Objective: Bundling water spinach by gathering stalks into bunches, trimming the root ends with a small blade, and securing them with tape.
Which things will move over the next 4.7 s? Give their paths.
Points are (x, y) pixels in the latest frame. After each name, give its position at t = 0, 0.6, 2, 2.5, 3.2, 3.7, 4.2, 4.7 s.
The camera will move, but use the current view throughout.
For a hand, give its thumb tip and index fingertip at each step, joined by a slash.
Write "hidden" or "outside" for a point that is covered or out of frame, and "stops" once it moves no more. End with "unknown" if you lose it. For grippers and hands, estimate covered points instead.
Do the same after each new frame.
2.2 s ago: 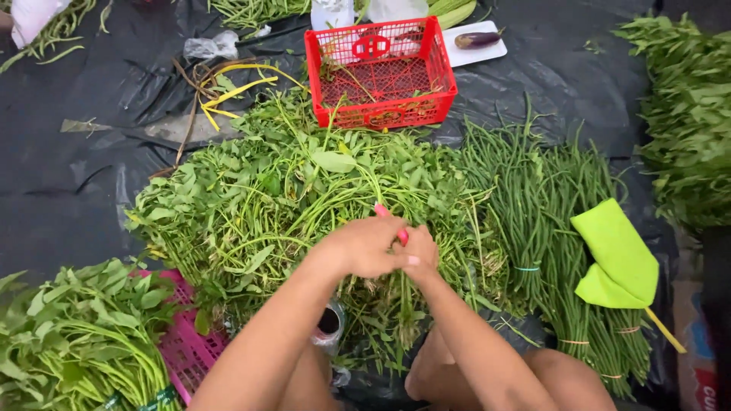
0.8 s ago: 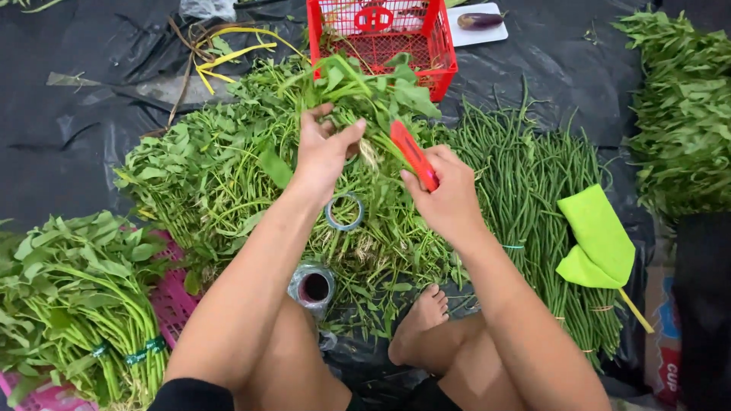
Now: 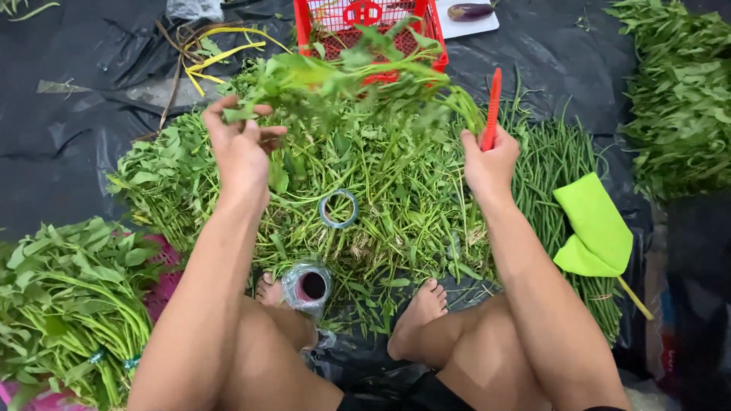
red utility knife: (492, 110) (427, 117) (380, 132) (385, 148) (392, 135) (431, 114) (424, 121) (438, 119)
bunch of water spinach stalks: (365, 82) (369, 122) (362, 138) (378, 133) (376, 126) (376, 118) (391, 124) (394, 128)
left hand: (249, 124)/(238, 97) (311, 138)/(324, 110) (351, 166)/(354, 173) (375, 148)/(374, 155) (385, 137)/(382, 144) (386, 141)/(376, 144) (388, 196)/(383, 184) (371, 194)/(350, 190)
right hand: (464, 133)/(476, 149) (408, 132)/(410, 137) (366, 161)/(376, 168) (379, 175)/(385, 163) (381, 161)/(390, 159) (417, 134)/(407, 128) (411, 143)/(406, 136) (428, 144)/(419, 134)

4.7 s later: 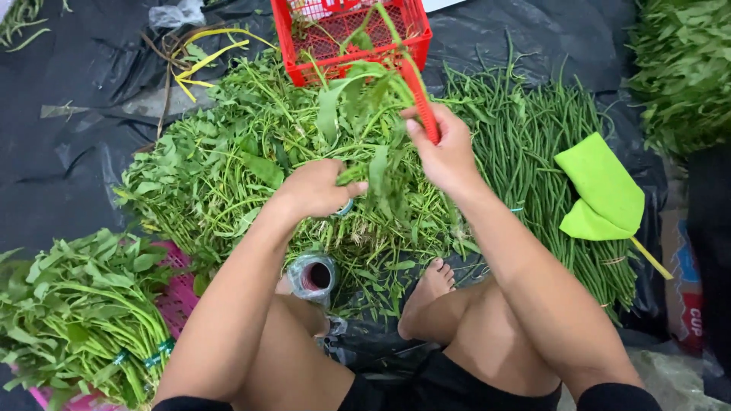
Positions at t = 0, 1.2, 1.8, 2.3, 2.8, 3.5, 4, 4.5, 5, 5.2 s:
red utility knife: (420, 100) (435, 105) (436, 89) (421, 91) (407, 95) (410, 96) (427, 105) (403, 98) (451, 71) (477, 63)
bunch of water spinach stalks: (377, 114) (384, 125) (371, 130) (373, 134) (372, 131) (328, 106) (264, 104) (327, 111) (353, 128) (363, 131)
left hand: (360, 183)/(341, 181) (355, 124)/(353, 130) (373, 152)/(345, 129) (369, 163)/(362, 141) (362, 146)/(369, 159) (320, 131)/(318, 105) (273, 127)/(270, 102) (328, 146)/(330, 123) (363, 164)/(342, 137) (368, 169)/(355, 151)
right hand: (413, 127)/(403, 118) (404, 113)/(400, 89) (408, 118)/(402, 90) (403, 120)/(404, 100) (399, 129)/(397, 112) (410, 124)/(405, 110) (430, 131)/(425, 121) (399, 127)/(391, 120) (428, 105)/(422, 91) (445, 97)/(440, 79)

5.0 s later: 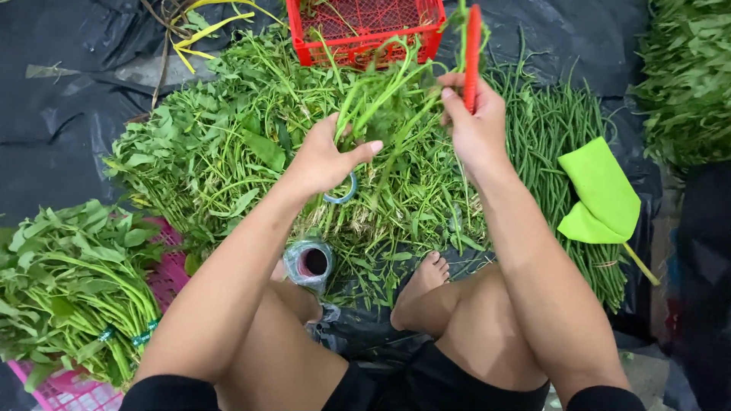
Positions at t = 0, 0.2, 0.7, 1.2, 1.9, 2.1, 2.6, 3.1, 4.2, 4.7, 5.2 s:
red utility knife: (472, 62) (499, 55) (491, 58) (446, 69) (399, 107) (402, 101) (409, 97) (438, 86) (468, 93) (447, 84) (434, 96)
bunch of water spinach stalks: (365, 114) (376, 118) (375, 114) (362, 96) (371, 97) (378, 97) (392, 101) (399, 98) (396, 117) (404, 94) (402, 98)
left hand: (374, 152)/(352, 123) (379, 157)/(365, 138) (369, 146)/(367, 124) (371, 105)/(366, 92) (382, 100)/(374, 80) (388, 107)/(386, 88) (391, 92)/(398, 84) (357, 99)/(371, 115) (305, 74)/(319, 78) (355, 108)/(366, 110) (377, 126)/(394, 128)
right hand: (444, 96)/(439, 81) (463, 88)/(458, 69) (464, 88)/(462, 64) (424, 98)/(416, 88) (384, 140)/(386, 127) (386, 137)/(393, 126) (386, 133)/(382, 128) (404, 115)/(409, 121) (431, 105)/(428, 100) (393, 118)/(402, 113) (379, 138)/(387, 117)

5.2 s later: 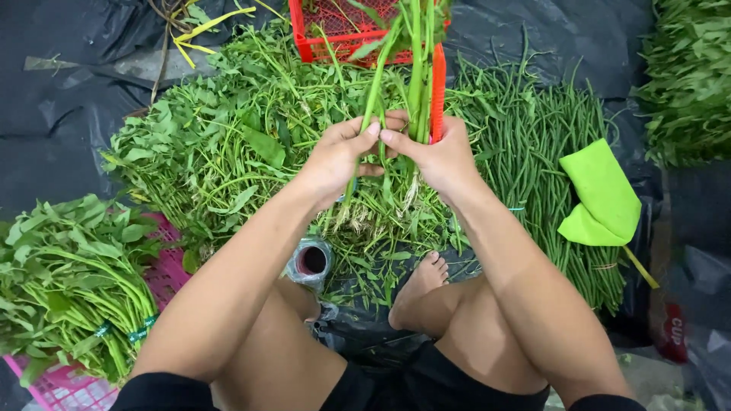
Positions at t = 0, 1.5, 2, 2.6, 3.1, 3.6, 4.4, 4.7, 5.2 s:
red utility knife: (437, 95) (447, 110) (534, 71) (522, 74) (454, 82) (386, 118) (399, 106) (402, 102) (424, 89)
bunch of water spinach stalks: (405, 97) (404, 92) (472, 92) (494, 85) (436, 85) (362, 106) (364, 98) (365, 98) (369, 105)
left hand: (380, 124)/(397, 127) (339, 166)/(336, 160) (352, 170)/(349, 192) (329, 135)/(341, 160) (338, 119)/(352, 117) (373, 109)/(378, 106) (378, 88)/(381, 91) (371, 91)/(376, 94) (381, 102)/(387, 105)
right hand: (382, 137)/(390, 115) (412, 142)/(420, 155) (469, 88)/(470, 83) (469, 90)/(475, 87) (415, 95)/(414, 106) (375, 152)/(390, 154) (389, 128)/(395, 118) (387, 132)/(394, 116) (400, 120)/(410, 107)

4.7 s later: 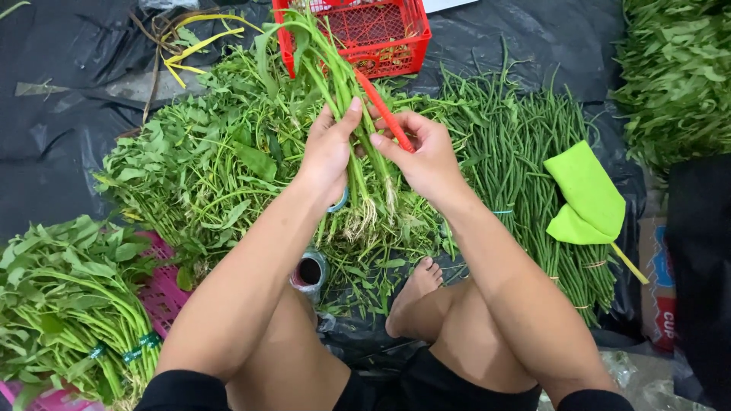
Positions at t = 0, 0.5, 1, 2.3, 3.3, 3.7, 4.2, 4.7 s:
red utility knife: (384, 111) (404, 97) (453, 73) (423, 103) (411, 113) (414, 110) (391, 130) (406, 113)
bunch of water spinach stalks: (348, 108) (352, 114) (328, 108) (312, 110) (367, 111) (364, 110) (341, 107) (340, 106)
left hand: (354, 101)/(359, 104) (364, 111)/(371, 114) (334, 102)/(343, 102) (316, 109)/(323, 110) (374, 123)/(379, 116) (373, 121)/(377, 113) (350, 107)/(355, 99) (349, 108)/(353, 103)
right hand: (371, 140)/(378, 125) (382, 128)/(392, 115) (421, 105)/(423, 91) (413, 123)/(410, 118) (378, 156)/(416, 158) (378, 152)/(417, 158) (372, 174)/(409, 173) (385, 156)/(413, 160)

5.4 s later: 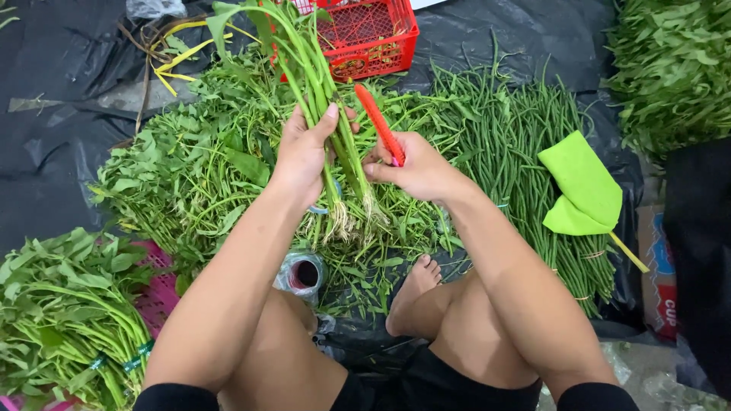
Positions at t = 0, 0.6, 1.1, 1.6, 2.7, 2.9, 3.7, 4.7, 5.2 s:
red utility knife: (380, 124) (397, 109) (401, 100) (399, 104) (411, 92) (407, 91) (386, 117) (389, 160) (393, 153)
bunch of water spinach stalks: (323, 108) (312, 104) (339, 110) (349, 113) (371, 121) (370, 127) (306, 114) (244, 113) (263, 109)
left hand: (331, 107)/(335, 102) (320, 104)/(325, 97) (348, 115)/(352, 107) (363, 118)/(367, 109) (375, 123)/(391, 134) (395, 148)/(389, 142) (323, 129)/(327, 127) (264, 143)/(275, 143) (285, 141)/(293, 139)
right hand: (369, 167)/(389, 167) (379, 153)/(397, 150) (368, 152)/(399, 147) (359, 160)/(390, 149) (379, 137)/(393, 112) (387, 121)/(389, 118) (378, 150)/(376, 134) (369, 169)/(388, 179) (380, 169)/(388, 173)

